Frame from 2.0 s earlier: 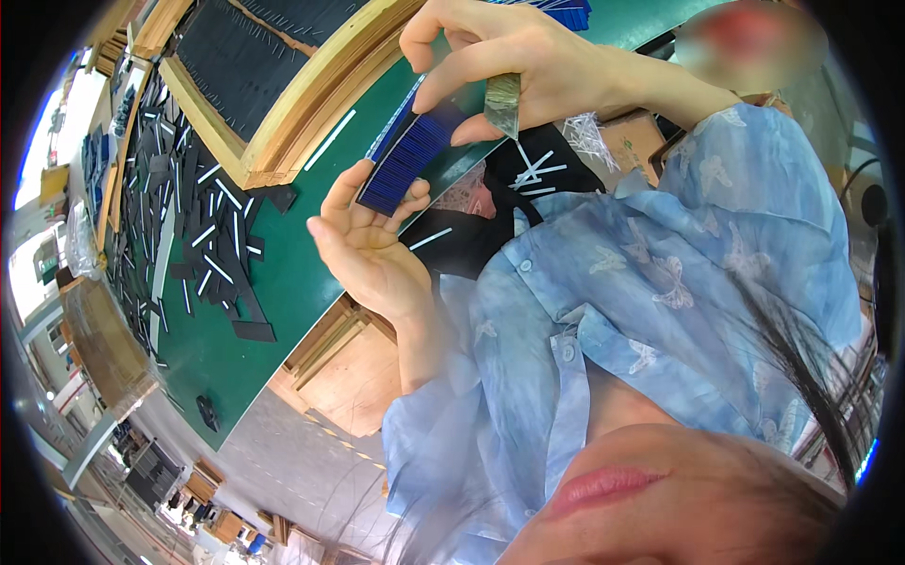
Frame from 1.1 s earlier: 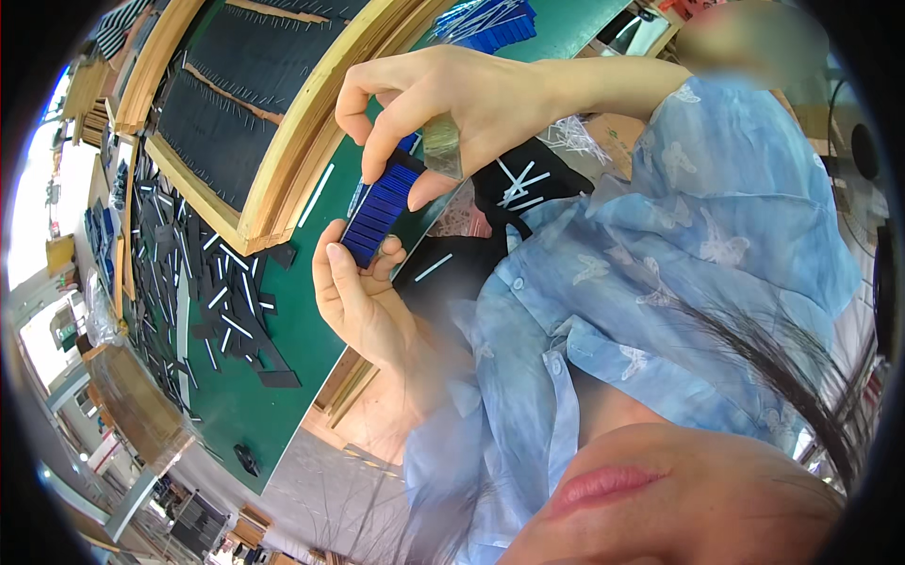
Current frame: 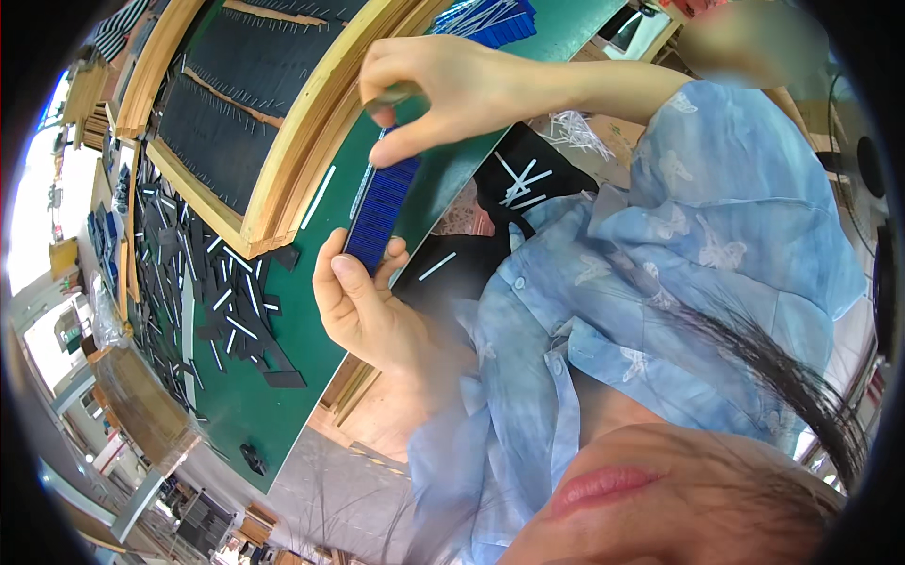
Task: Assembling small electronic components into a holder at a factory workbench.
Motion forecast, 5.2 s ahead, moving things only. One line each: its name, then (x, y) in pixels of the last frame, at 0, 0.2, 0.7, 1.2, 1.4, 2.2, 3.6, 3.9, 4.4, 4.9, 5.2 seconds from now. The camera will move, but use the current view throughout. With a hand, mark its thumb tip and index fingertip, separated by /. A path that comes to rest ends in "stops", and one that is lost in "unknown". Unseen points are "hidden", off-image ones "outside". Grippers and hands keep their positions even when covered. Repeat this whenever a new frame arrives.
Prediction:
metal blade: (392, 99) (400, 99) outside hidden hidden hidden (419, 123) (423, 126) (455, 157) (453, 146) (450, 145)
blue solar cell: hidden hidden hidden (390, 164) (390, 164) (390, 164) (385, 175) (388, 173) (389, 204) stops
black backing plate: hidden hidden hidden hidden hidden (253, 327) (320, 261) (317, 264) (347, 228) (374, 206) (380, 209)
left hand: (335, 253)/(338, 225) (328, 244)/(330, 225) (327, 168)/(403, 115) (342, 199)/(350, 168) (354, 211)/(353, 181) (271, 343)/(271, 345) (296, 309)/(294, 286) (292, 318)/(295, 288) (291, 306)/(317, 252) (299, 290)/(340, 228) (320, 263)/(342, 225)
right hand: (376, 171)/(374, 120) (385, 158)/(386, 139) (401, 51)/(357, 11) outside outside (373, 53)/(356, 42) (422, 144)/(389, 133) (427, 138)/(390, 131) (426, 169)/(392, 161) (430, 178)/(391, 158) (428, 181)/(388, 160)

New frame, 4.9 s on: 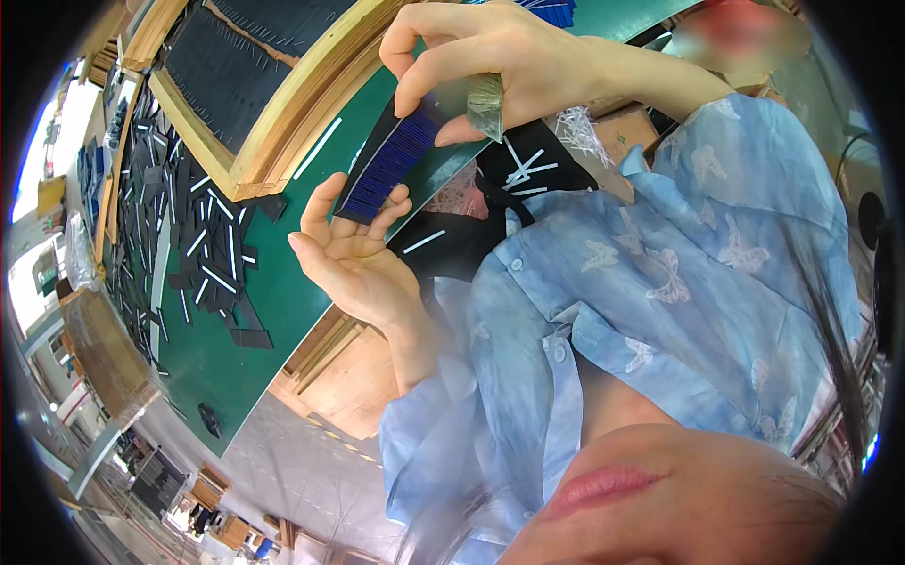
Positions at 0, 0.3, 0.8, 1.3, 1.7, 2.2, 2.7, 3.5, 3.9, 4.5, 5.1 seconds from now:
metal blade: (485, 106) (482, 104) (468, 101) (422, 70) (440, 58) (512, 64) hidden hidden hidden (348, 140) (387, 20)
blue solar cell: (392, 165) (389, 166) (381, 170) (376, 169) (387, 157) (410, 108) hidden hidden hidden hidden hidden
black backing plate: (380, 160) (389, 161) (394, 159) (386, 160) (394, 148) (435, 85) hidden hidden hidden hidden hidden
black backing plate: hidden hidden hidden hidden hidden hidden hidden hidden (230, 281) (312, 215) (367, 193)
white adhesive liner strip: hidden hidden hidden hidden hidden hidden hidden hidden (230, 280) (312, 215) (366, 192)
left hand: (284, 238)/(339, 179) (312, 211)/(342, 175) unknown
right hand: (452, 136)/(417, 104) (449, 138)/(413, 106) (444, 148)/(407, 121) (413, 132)/(380, 83) (405, 104)/(420, 75) (472, 118)/(430, 60) outside outside outside (336, 183)/(324, 148) (366, 174)/(339, 148)

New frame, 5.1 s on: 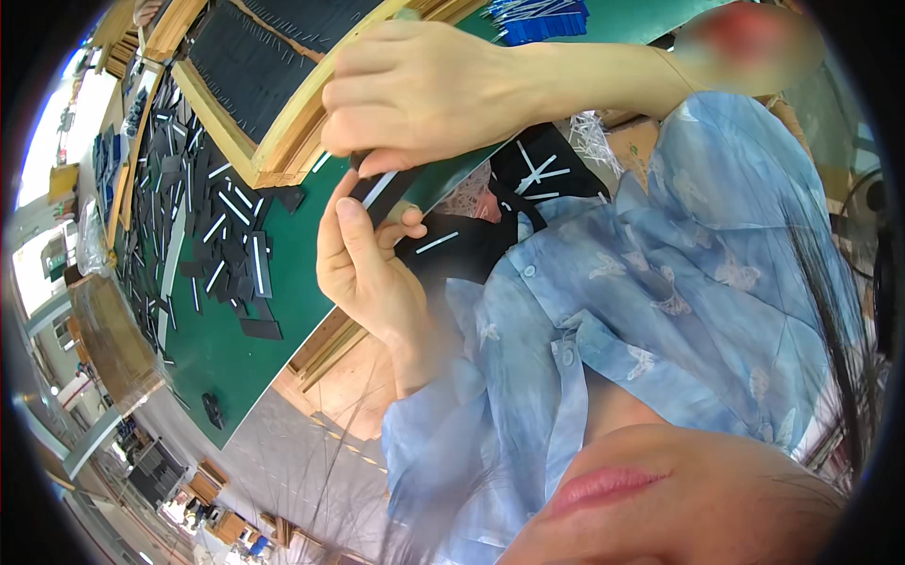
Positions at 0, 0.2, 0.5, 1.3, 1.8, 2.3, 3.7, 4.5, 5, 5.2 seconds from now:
metal blade: (406, 16) (439, 41) (511, 156) (495, 116) (505, 108) (509, 111) (504, 124) (496, 120) (484, 96) (453, 76)
blue solar cell: (418, 130) (418, 130) (418, 130) (416, 162) (414, 156) (415, 157) (411, 166) (410, 168) (407, 163) (406, 172)
black backing plate: (382, 188) (374, 192) (336, 199) (378, 168) (408, 153) (411, 155) (409, 162) (422, 159) (416, 158) (415, 165)
white adhesive liner strip: (380, 186) (397, 209) (524, 184) hidden hidden hidden hidden hidden hidden hidden
left hand: (334, 202)/(353, 172) (319, 213)/(334, 188) (298, 239)/(300, 217) (298, 230)/(336, 181) (308, 226)/(366, 167) (310, 226)/(364, 167) (318, 224)/(365, 171) (358, 193)/(371, 167) (356, 192)/(367, 165) (364, 187)/(376, 167)
right hand: (381, 168)/(355, 140) (441, 186)/(425, 168) (506, 165)/(497, 142) (462, 132)/(435, 109) (480, 134)/(440, 101) (486, 135)/(445, 104) (489, 141)/(441, 113) (473, 158)/(436, 127) (466, 148)/(427, 106) (432, 139)/(404, 91)

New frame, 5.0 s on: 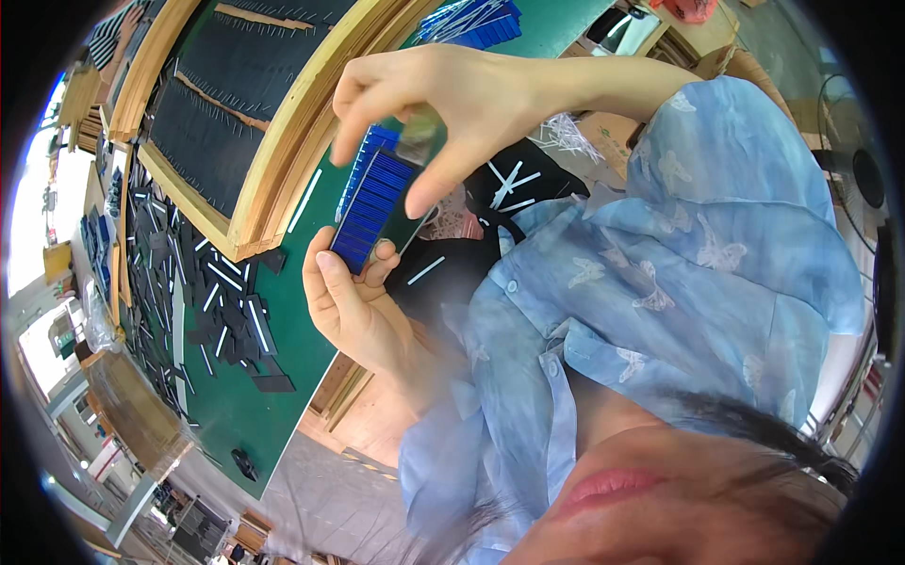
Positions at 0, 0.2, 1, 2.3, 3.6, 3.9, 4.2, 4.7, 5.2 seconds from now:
metal blade: (417, 137) (384, 123) (456, 82) hidden (478, 214) (405, 126) (419, 140) (447, 147) (461, 141)
blue solar cell: (371, 210) (370, 222) (389, 119) hidden hidden hidden hidden hidden hidden
black backing plate: (372, 209) (370, 219) (388, 117) hidden hidden hidden hidden hidden hidden
blue solar cell: hidden hidden hidden (376, 178) (376, 178) (374, 180) (374, 183) (378, 206) (384, 204)
black backing plate: (257, 326) (257, 326) hidden (264, 327) (319, 264) (319, 267) (315, 270) (366, 205) (374, 206)
white adhesive liner strip: (257, 326) (257, 326) hidden (262, 326) (555, 204) stops
left hand: (321, 256)/(329, 226) (328, 250)/(337, 226) (329, 183)/(379, 140) (274, 332)/(262, 343) (288, 311)/(285, 288) (290, 315)/(284, 294) (283, 327)/(289, 295) (286, 286)/(331, 226) (289, 292)/(336, 226)
right hand: (411, 193)/(365, 161) (377, 193)/(343, 149) (416, 143)/(365, 96) outside (468, 209)/(448, 211) (410, 148)/(377, 134) (407, 149)/(376, 143) (422, 178)/(383, 163) (436, 170)/(396, 151)

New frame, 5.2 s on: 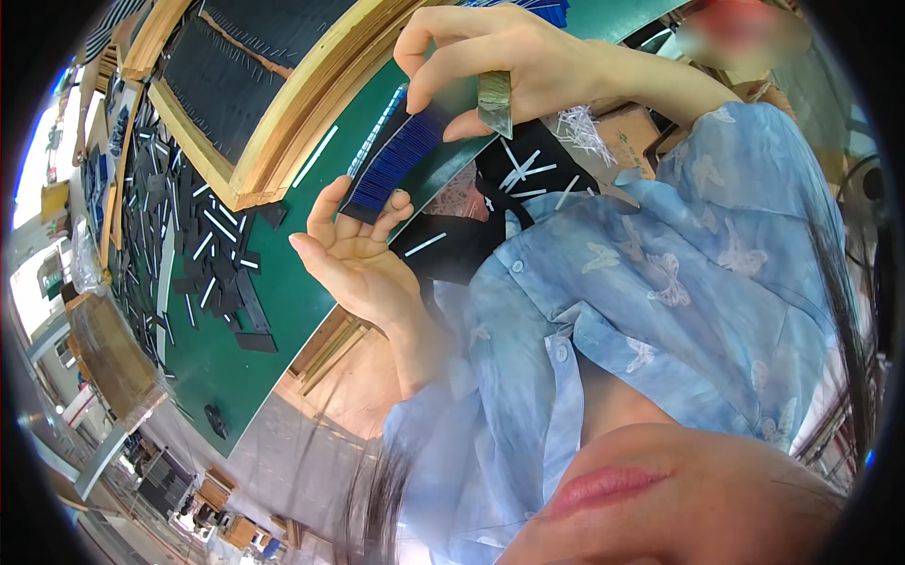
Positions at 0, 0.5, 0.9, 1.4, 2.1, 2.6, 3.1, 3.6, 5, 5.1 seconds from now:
metal blade: (495, 105) (500, 106) (491, 113) (474, 101) (471, 104) (425, 89) (442, 71) (501, 77) hidden hidden
blue solar cell: (396, 164) (398, 164) (393, 168) (384, 172) (383, 170) (390, 183) (386, 166) (393, 125) hidden hidden
black backing plate: (389, 161) (394, 162) (393, 165) (397, 161) (393, 159) (403, 172) (391, 156) (425, 97) hidden hidden
left hand: (285, 241)/(344, 179) (290, 238)/(344, 179) (300, 227)/(348, 177) (338, 201)/(347, 176) (334, 202)/(344, 174) (355, 196)/(362, 176) (331, 197)/(323, 191) (367, 144)/(418, 107) (250, 281)/(233, 297) (253, 276)/(239, 289)
right hand: (462, 131)/(427, 102) (467, 134)/(432, 105) (460, 141)/(425, 111) (445, 146)/(412, 119) (446, 147)/(413, 119) (411, 147)/(395, 103) (417, 116)/(423, 103) (460, 140)/(410, 85) outside outside

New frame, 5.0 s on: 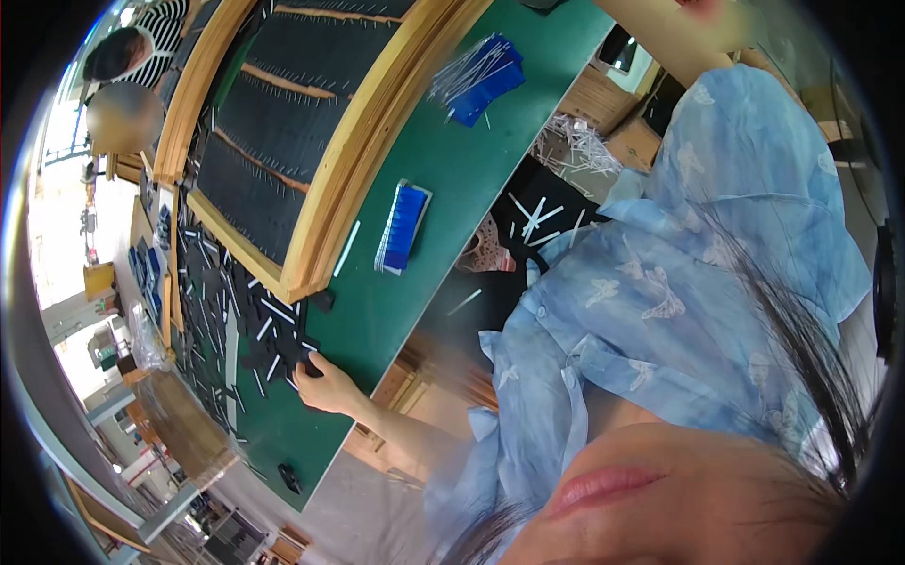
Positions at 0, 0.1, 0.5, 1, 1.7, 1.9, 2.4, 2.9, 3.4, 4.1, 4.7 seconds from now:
metal blade: hidden hidden (404, 131) (392, 229) (372, 151) (379, 174) (388, 167) (410, 266) (413, 259) (422, 257) (426, 255)
black backing plate: (298, 356) (297, 359) (332, 357) (375, 298) (389, 299) (384, 306) (387, 302) (387, 297) (387, 300) (386, 295) (392, 294)
left hand: (311, 358)/(297, 372) (313, 354)/(302, 365) (326, 349)/(313, 356) (365, 323)/(350, 312) (364, 309)/(366, 284) (359, 312)/(365, 285) (362, 313)/(366, 287) (359, 316)/(362, 291) (352, 321)/(357, 296) stops
right hand: outside (401, 7)/outside (399, 178)/(379, 162) (382, 265)/(382, 247) (380, 282)/(353, 268) (403, 290)/(385, 283) (421, 280)/(388, 281) (411, 271)/(390, 259) (405, 273)/(389, 261) (410, 289)/(382, 267) (409, 285)/(386, 266)

